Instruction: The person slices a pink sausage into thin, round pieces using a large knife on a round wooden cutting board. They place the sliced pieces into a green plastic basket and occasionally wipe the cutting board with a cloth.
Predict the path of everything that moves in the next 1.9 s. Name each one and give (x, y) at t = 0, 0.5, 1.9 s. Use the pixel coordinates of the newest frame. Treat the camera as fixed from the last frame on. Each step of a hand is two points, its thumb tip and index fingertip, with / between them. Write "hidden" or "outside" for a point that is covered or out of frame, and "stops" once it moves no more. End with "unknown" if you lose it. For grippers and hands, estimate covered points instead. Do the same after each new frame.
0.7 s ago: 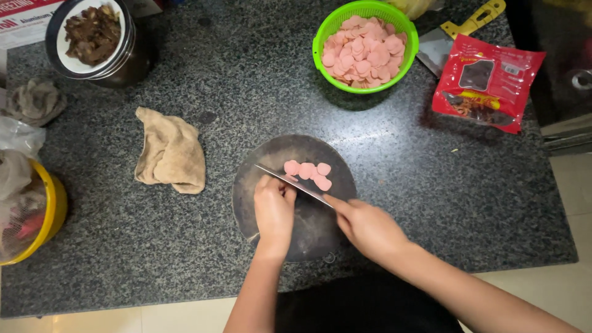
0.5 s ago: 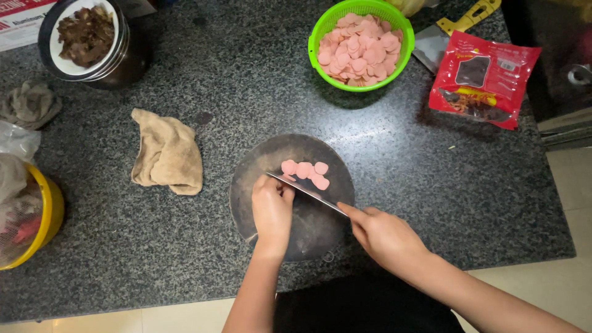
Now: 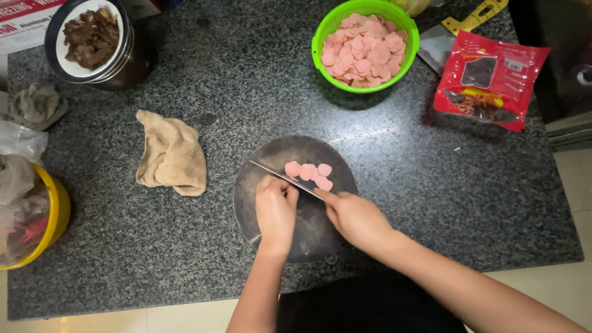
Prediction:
large kitchen knife: (292, 183) (306, 193) (310, 195)
right hand: (329, 208)/(316, 194) (347, 222)/(334, 205) (352, 223)/(337, 208)

